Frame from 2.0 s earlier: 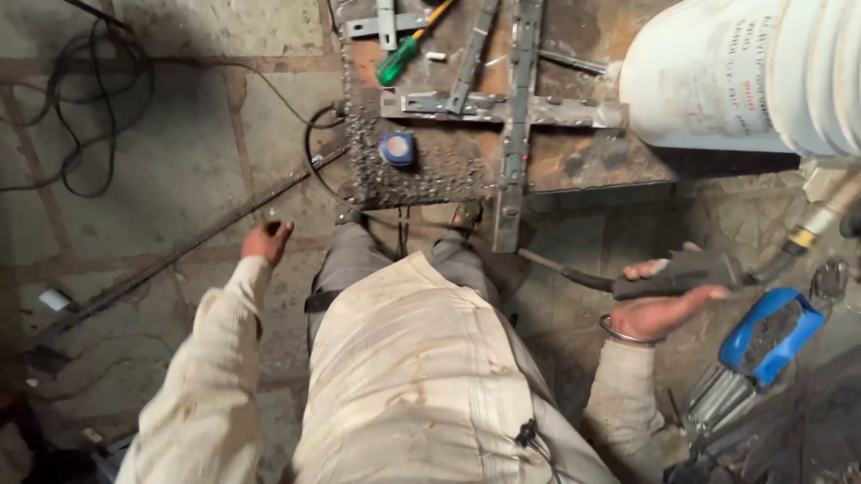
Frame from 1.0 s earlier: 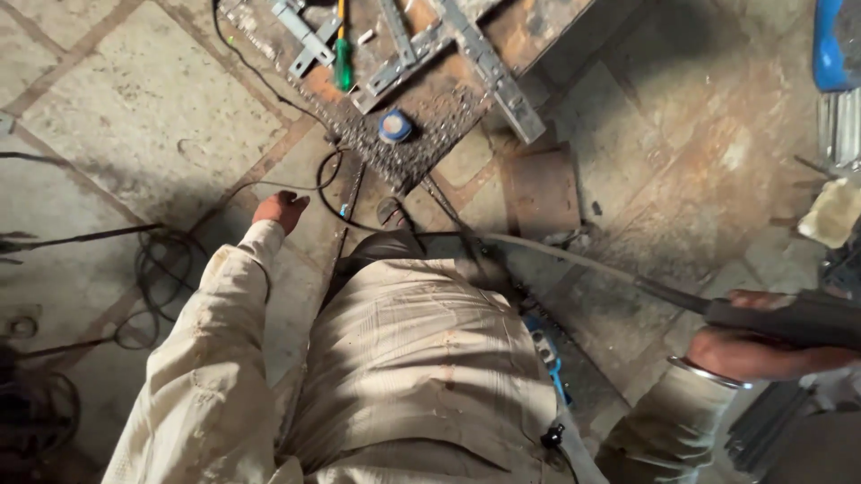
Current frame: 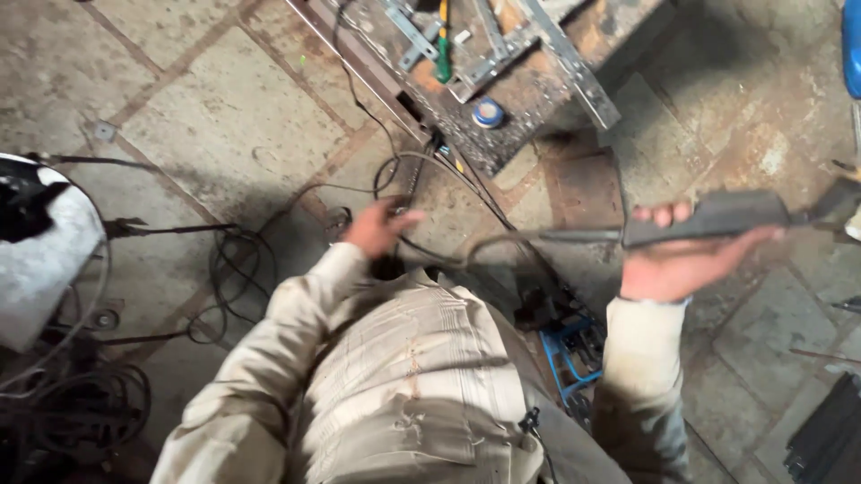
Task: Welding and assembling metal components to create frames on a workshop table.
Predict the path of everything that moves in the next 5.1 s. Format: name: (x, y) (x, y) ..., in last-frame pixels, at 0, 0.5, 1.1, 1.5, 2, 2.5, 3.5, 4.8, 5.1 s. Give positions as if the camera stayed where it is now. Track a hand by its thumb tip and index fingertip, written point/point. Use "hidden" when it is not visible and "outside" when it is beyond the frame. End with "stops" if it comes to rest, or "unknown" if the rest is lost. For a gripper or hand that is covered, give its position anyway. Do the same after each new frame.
black welding torch with cable: (706, 219) (542, 48) outside outside (330, 10) (420, 144) (550, 305) (558, 268) (558, 268)
flat steel strip with holes: (552, 34) (552, 34) (552, 34) (552, 34) (552, 34) (552, 34) (552, 34) (588, 107) (590, 103)
left hand: (420, 218)/(409, 196) (498, 117)/(479, 104) outside outside (335, 46)/(315, 38) (406, 177)/(391, 165) (484, 302)/(484, 286) (471, 275)/(460, 268) (470, 270)/(460, 263)
right hand: (792, 242)/(709, 207) (606, 72)/(577, 34) (579, 238)/(557, 222) (559, 241)/(551, 231) (536, 270)/(532, 260) (540, 296)/(535, 287) (587, 293)/(578, 306) (573, 132)/(590, 120) (576, 133)/(593, 122)

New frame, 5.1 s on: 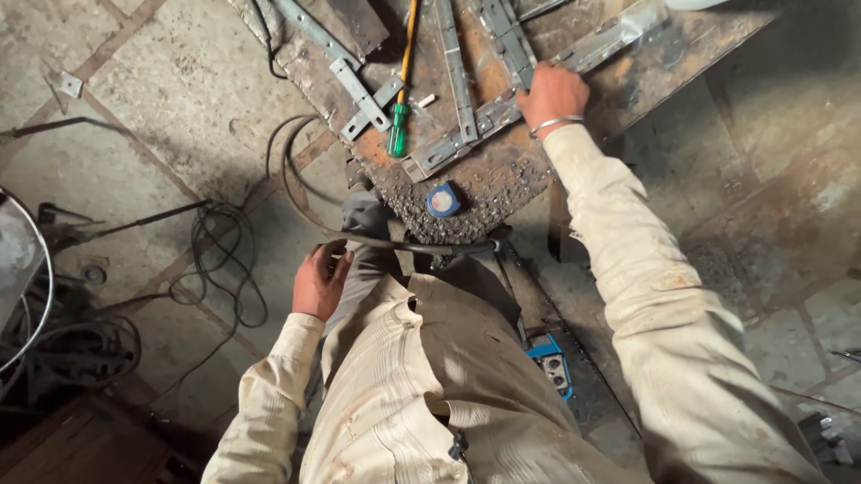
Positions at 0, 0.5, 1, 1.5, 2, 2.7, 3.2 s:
flat steel strip with holes: (519, 65) (517, 65) (548, 87) (390, 140) (408, 69) outside outside
flat steel strip with holes: (455, 67) (455, 67) (455, 67) (455, 67) (455, 67) (495, 39) (524, 90)
left hand: (350, 254)/(344, 243) (352, 237)/(345, 226) (439, 204)/(428, 189) (446, 225)/(439, 225) (433, 181)/(435, 198) (350, 59)/(343, 53) (371, 107)/(364, 91)
right hand: (518, 92)/(542, 80) (527, 99)/(547, 88) (561, 61)/(578, 39) (453, 148)/(453, 150) (469, 95)/(467, 90) (479, 86)/(508, 73) (534, 146)/(555, 130)

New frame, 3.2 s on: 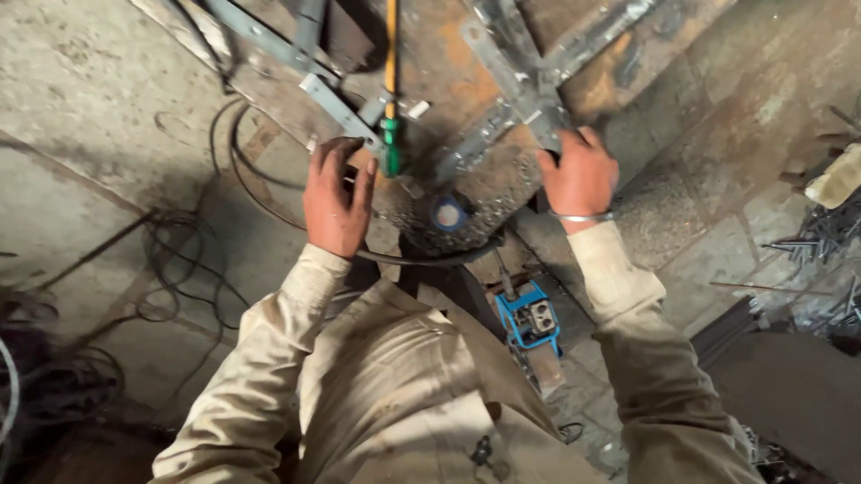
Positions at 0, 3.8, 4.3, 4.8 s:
flat steel strip with holes: (511, 81) (546, 95) (560, 141) (549, 137)
right hand: (539, 155)/(560, 136) (553, 129)/(578, 113) (672, 201)/(633, 181) (587, 188)/(599, 178)

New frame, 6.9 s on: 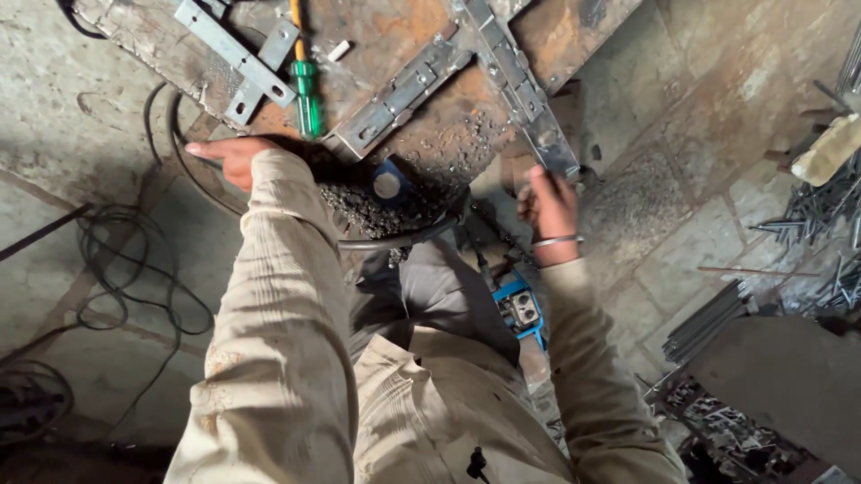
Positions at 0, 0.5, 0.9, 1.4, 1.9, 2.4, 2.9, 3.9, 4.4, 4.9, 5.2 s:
flat steel strip with holes: (498, 54) (462, 22) (473, 33) (471, 39) (472, 38) (475, 35) (470, 30) (441, 5) (440, 5) (447, 12) (450, 16)
left hand: (188, 142)/(247, 150) (175, 149)/(243, 158) (181, 157)/(248, 168) stops
right hand: (546, 168)/(531, 177) (491, 88)/(506, 71) (459, 47)/(486, 10) (462, 56)/(493, 22) (464, 53)/(495, 28) (463, 49)/(490, 27) (466, 42)/(491, 19) (429, 7)/outside (432, 14)/outside (437, 16)/outside (439, 24)/outside

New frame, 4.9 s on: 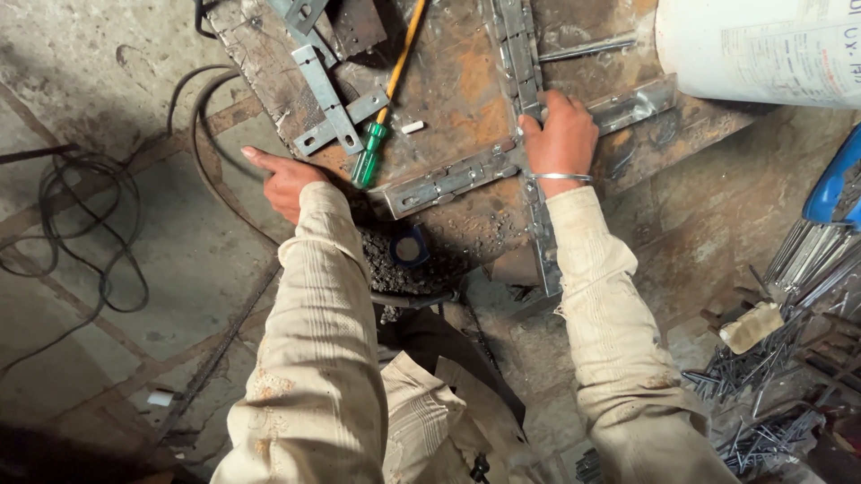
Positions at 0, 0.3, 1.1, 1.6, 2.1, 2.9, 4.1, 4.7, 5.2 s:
flat steel strip with holes: (527, 118) (529, 123) (537, 151) (537, 155) (540, 161) (541, 167) (539, 167) (537, 156) (537, 149)
right hand: (522, 120)/(541, 99) (522, 126)/(543, 107) (550, 113)/(568, 107) (525, 136)/(555, 124) (531, 133)/(557, 124) (534, 139)/(564, 134) (529, 138)/(557, 132) stops

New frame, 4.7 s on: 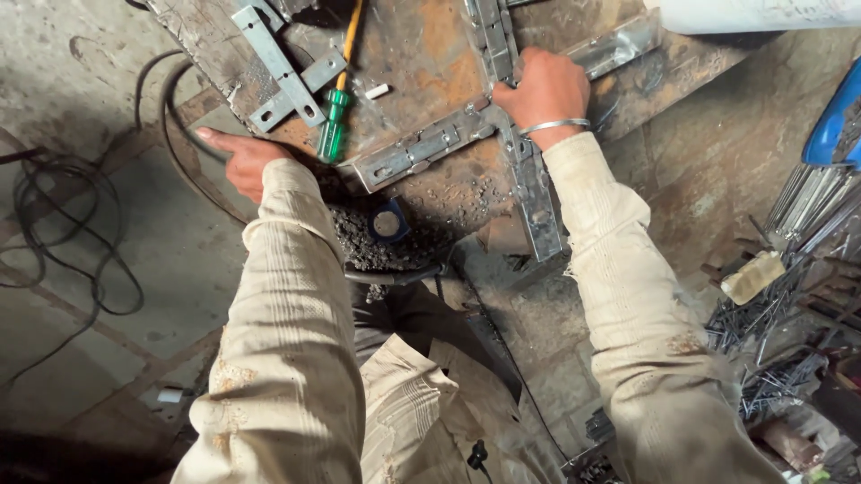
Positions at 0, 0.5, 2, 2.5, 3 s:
flat steel strip with holes: (509, 105) (507, 97) (506, 80) stops

